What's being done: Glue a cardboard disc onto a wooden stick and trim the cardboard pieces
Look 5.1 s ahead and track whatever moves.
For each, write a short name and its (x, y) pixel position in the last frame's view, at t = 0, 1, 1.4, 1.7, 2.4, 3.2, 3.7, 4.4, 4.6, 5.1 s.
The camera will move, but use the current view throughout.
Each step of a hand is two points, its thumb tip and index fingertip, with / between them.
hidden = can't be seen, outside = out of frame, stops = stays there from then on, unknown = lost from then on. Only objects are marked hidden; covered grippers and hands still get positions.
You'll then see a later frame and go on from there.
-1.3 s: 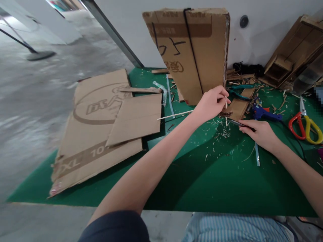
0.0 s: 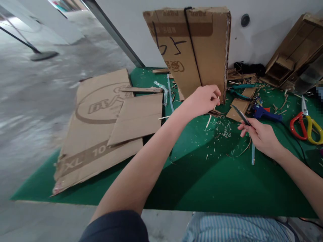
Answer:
wooden stick with cardboard disc: (213, 112) (213, 125) stops
slim black craft knife: (242, 116) (248, 119) (248, 118) (248, 118) (247, 120) stops
left hand: (216, 102)/(222, 100) (236, 114)/(236, 118) (234, 110)/(233, 113) (236, 110)/(235, 114) (236, 119)/(241, 115) (231, 123)/(232, 123) (232, 121)/(232, 121) (226, 113)/(222, 114) (229, 115)/(228, 112) (229, 118)/(226, 116)
right hand: (245, 126)/(238, 124) (246, 123)/(252, 126) (247, 122)/(254, 125) (247, 122)/(254, 126) (245, 123)/(252, 125) stops

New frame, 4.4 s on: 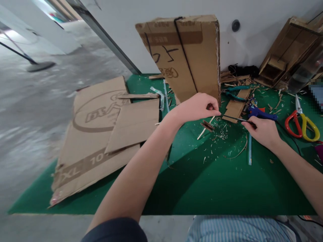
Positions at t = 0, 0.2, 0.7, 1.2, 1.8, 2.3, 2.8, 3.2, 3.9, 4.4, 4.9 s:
wooden stick with cardboard disc: (207, 126) (207, 126) (207, 126) (207, 126) (207, 126) (207, 126) (210, 124) (218, 111) (220, 114) (222, 114) (226, 118)
slim black craft knife: (243, 120) (243, 121) (243, 122) (244, 121) (244, 119) (244, 119) (242, 120) (242, 120) (238, 125) (237, 124) (236, 126)
left hand: (221, 115)/(217, 116) (223, 117)/(222, 114) (224, 120)/(221, 118) (217, 110)/(222, 112) (228, 113)/(227, 116) (217, 102)/(212, 108) (222, 112)/(217, 118) (218, 96)/(220, 101) (222, 103)/(222, 101) (223, 102)/(225, 101) (227, 106)/(231, 102)
right hand: (242, 123)/(248, 126) (242, 124)/(248, 126) (241, 125)/(247, 127) (242, 123)/(249, 126) (242, 122)/(252, 127) (243, 121)/(251, 129) (245, 126)/(242, 126) (246, 127)/(237, 122) (242, 128)/(241, 127) (244, 130)/(241, 127) (238, 127)/(249, 131)

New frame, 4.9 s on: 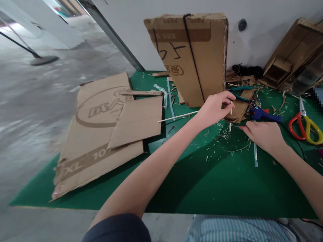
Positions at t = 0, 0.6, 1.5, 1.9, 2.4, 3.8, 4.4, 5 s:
slim black craft knife: (239, 126) (238, 128) (238, 130) (237, 133) (237, 131) (237, 133) (238, 126) (237, 132)
left hand: (232, 106)/(236, 102) (233, 106)/(235, 102) (239, 109)/(238, 109) (238, 108)/(236, 109) (233, 106)/(233, 107) stops
right hand: (242, 128)/(253, 132) (241, 130)/(250, 134) (242, 132)/(250, 137) (240, 134)/(249, 139) (241, 133)/(251, 139) (240, 134)/(250, 140) (241, 128)/(250, 133) (240, 135)/(249, 140)

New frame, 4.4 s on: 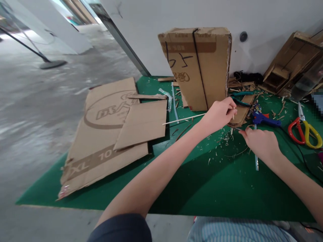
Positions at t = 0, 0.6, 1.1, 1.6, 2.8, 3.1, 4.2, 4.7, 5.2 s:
right hand: (242, 131)/(251, 136) (242, 138)/(250, 143) (242, 131)/(252, 136) (242, 133)/(250, 137) (242, 130)/(251, 136) (241, 132)/(249, 137) (241, 135)/(249, 139) (242, 137)/(251, 142) (242, 132)/(249, 137)

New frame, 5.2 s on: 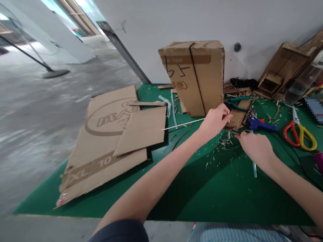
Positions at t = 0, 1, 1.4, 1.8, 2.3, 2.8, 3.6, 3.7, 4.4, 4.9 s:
slim black craft knife: (236, 134) (235, 136) (234, 138) (234, 136) (235, 133) (235, 134) (236, 134) (235, 140) (236, 135) (235, 141)
right hand: (238, 136)/(246, 140) (238, 137)/(245, 142) (238, 139)/(247, 145) (237, 138)/(247, 144) (239, 134)/(248, 140) (238, 137)/(247, 144) (238, 137)/(248, 142) (238, 140)/(247, 145) (239, 136)/(247, 141) (238, 142)/(246, 147)

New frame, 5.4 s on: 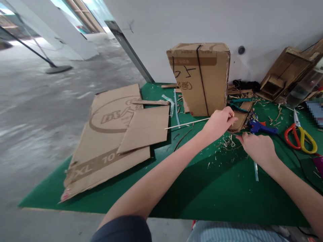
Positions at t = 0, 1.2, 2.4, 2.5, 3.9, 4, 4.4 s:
slim black craft knife: (236, 135) (237, 142) (239, 136) (239, 136) (235, 136) (234, 140) (235, 134)
right hand: (240, 137)/(248, 142) (240, 143)/(249, 151) (242, 138)/(251, 144) (242, 139)/(250, 144) (238, 138)/(246, 145) (237, 141)/(245, 147) (239, 136)/(247, 142)

